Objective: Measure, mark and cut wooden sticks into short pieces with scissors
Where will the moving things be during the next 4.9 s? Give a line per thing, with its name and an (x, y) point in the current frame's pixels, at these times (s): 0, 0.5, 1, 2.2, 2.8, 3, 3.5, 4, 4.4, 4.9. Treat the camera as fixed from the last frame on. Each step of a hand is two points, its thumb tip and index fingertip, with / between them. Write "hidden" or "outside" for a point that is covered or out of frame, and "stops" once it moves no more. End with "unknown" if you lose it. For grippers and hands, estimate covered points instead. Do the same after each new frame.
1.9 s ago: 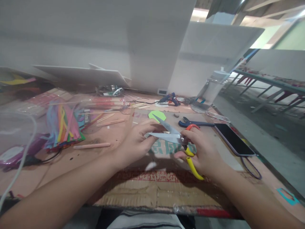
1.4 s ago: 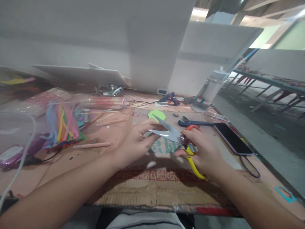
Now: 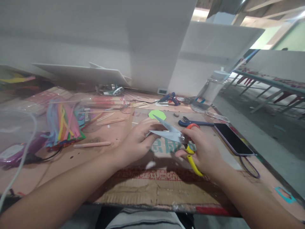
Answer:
short wooden stick piece: hidden hidden hidden (161, 126) (150, 131) (151, 131) (153, 132) hidden hidden hidden
left hand: (158, 132)/(167, 132) (156, 135)/(167, 134) (161, 130)/(165, 134) (163, 130)/(164, 132) (159, 132)/(165, 133) (159, 132)/(165, 133) (161, 133)/(163, 136) (160, 127)/(162, 134) (155, 131)/(160, 135) (159, 129)/(164, 133)

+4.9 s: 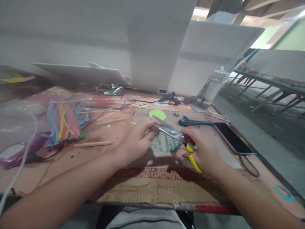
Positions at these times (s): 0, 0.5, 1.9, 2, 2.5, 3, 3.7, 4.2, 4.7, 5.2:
scissors with red and yellow handles: (183, 138) (182, 138) (156, 159) stops
long wooden stick: hidden hidden (167, 122) (162, 126) (161, 130) (157, 131) stops
left hand: (160, 128)/(165, 132) (157, 130)/(164, 133) (156, 131)/(159, 130) (153, 140)/(157, 139) (145, 145)/(151, 143) (148, 147)/(156, 141) (145, 150)/(154, 144) stops
right hand: (174, 151)/(179, 136) (174, 153)/(179, 138) (173, 125)/(165, 124) (171, 127)/(165, 126) (170, 128)/(165, 128) (169, 131)/(161, 130) (170, 131)/(160, 132) stops

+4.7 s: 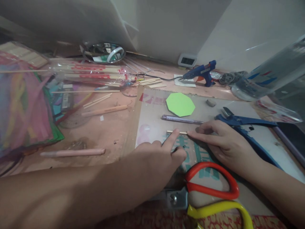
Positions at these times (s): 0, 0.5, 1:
right hand: (205, 136)/(187, 136) (207, 137)/(188, 137) (207, 131)/(202, 127)

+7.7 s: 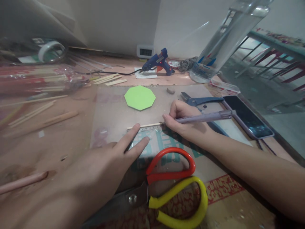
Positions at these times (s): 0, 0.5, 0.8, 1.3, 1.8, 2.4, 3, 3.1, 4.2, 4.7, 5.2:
scissors with red and yellow handles: (147, 193) (147, 193) (147, 193) (147, 193) (147, 193) (148, 193) (199, 128) (200, 133) (195, 176) (197, 186) (197, 182)
long wooden stick: hidden hidden hidden (157, 125) (151, 109) hidden hidden hidden hidden hidden hidden
right hand: (162, 118)/(175, 121) (162, 118)/(175, 121) (163, 118)/(175, 121) (167, 108)/(169, 114) (188, 107)/(181, 107) (177, 203)/(141, 187) (185, 160)/(180, 117) (183, 174)/(177, 123) unknown

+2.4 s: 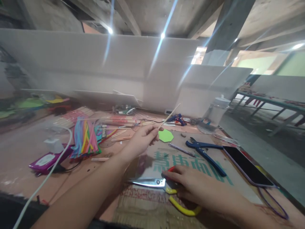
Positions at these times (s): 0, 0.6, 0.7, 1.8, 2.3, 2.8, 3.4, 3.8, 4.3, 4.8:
scissors with red and yellow handles: (166, 184) (189, 148) (189, 149) (183, 156) (183, 157) (183, 157) (183, 157) (182, 160) (181, 168) (179, 168)
long wooden stick: (168, 118) (166, 111) (168, 113) (178, 134) (178, 135) (178, 135) (175, 133) (165, 143) (165, 153) (160, 150)
left hand: (162, 129)/(161, 133) (157, 126)/(159, 128) (158, 127)/(160, 131) (167, 143)/(172, 143) (167, 143)/(172, 144) (167, 144)/(173, 144) (166, 142)/(168, 149) (168, 147)/(169, 134) (168, 154)/(180, 146) (164, 149)/(175, 141)
right hand: (181, 196)/(163, 178) (183, 157)/(183, 145) (181, 161)/(182, 147) (176, 168)/(173, 153) (180, 169)/(173, 154) (179, 168)/(172, 153) (177, 164)/(173, 156) (177, 166)/(173, 163) (180, 178)/(168, 166) (170, 177)/(171, 172)

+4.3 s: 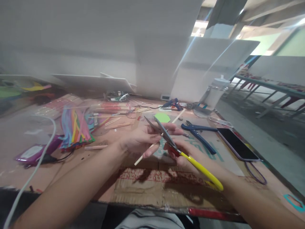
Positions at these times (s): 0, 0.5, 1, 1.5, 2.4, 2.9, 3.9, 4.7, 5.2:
scissors with red and yellow handles: (177, 150) (175, 150) (177, 154) (191, 138) (166, 147) (167, 149) (166, 148) (167, 147) (169, 146)
long wooden stick: (160, 137) (155, 134) (161, 141) (135, 132) hidden hidden hidden hidden hidden
short wooden stick piece: hidden hidden hidden hidden hidden hidden (165, 136) (160, 129) (164, 125)
left hand: (163, 137)/(176, 129) (159, 133)/(171, 124) (167, 144)/(179, 135) (152, 123)/(161, 112) (122, 114)/(125, 105) (166, 129)/(172, 110) (168, 125)/(168, 131) (167, 134)/(159, 138) (163, 125)/(166, 132)
right hand: (176, 160)/(163, 149) (166, 159)/(167, 155) (170, 165)/(159, 148) (183, 145)/(177, 140) (170, 154)/(163, 142) (161, 143)/(156, 137) (161, 136)/(159, 142) (179, 145)/(175, 139) (179, 152)/(167, 139)

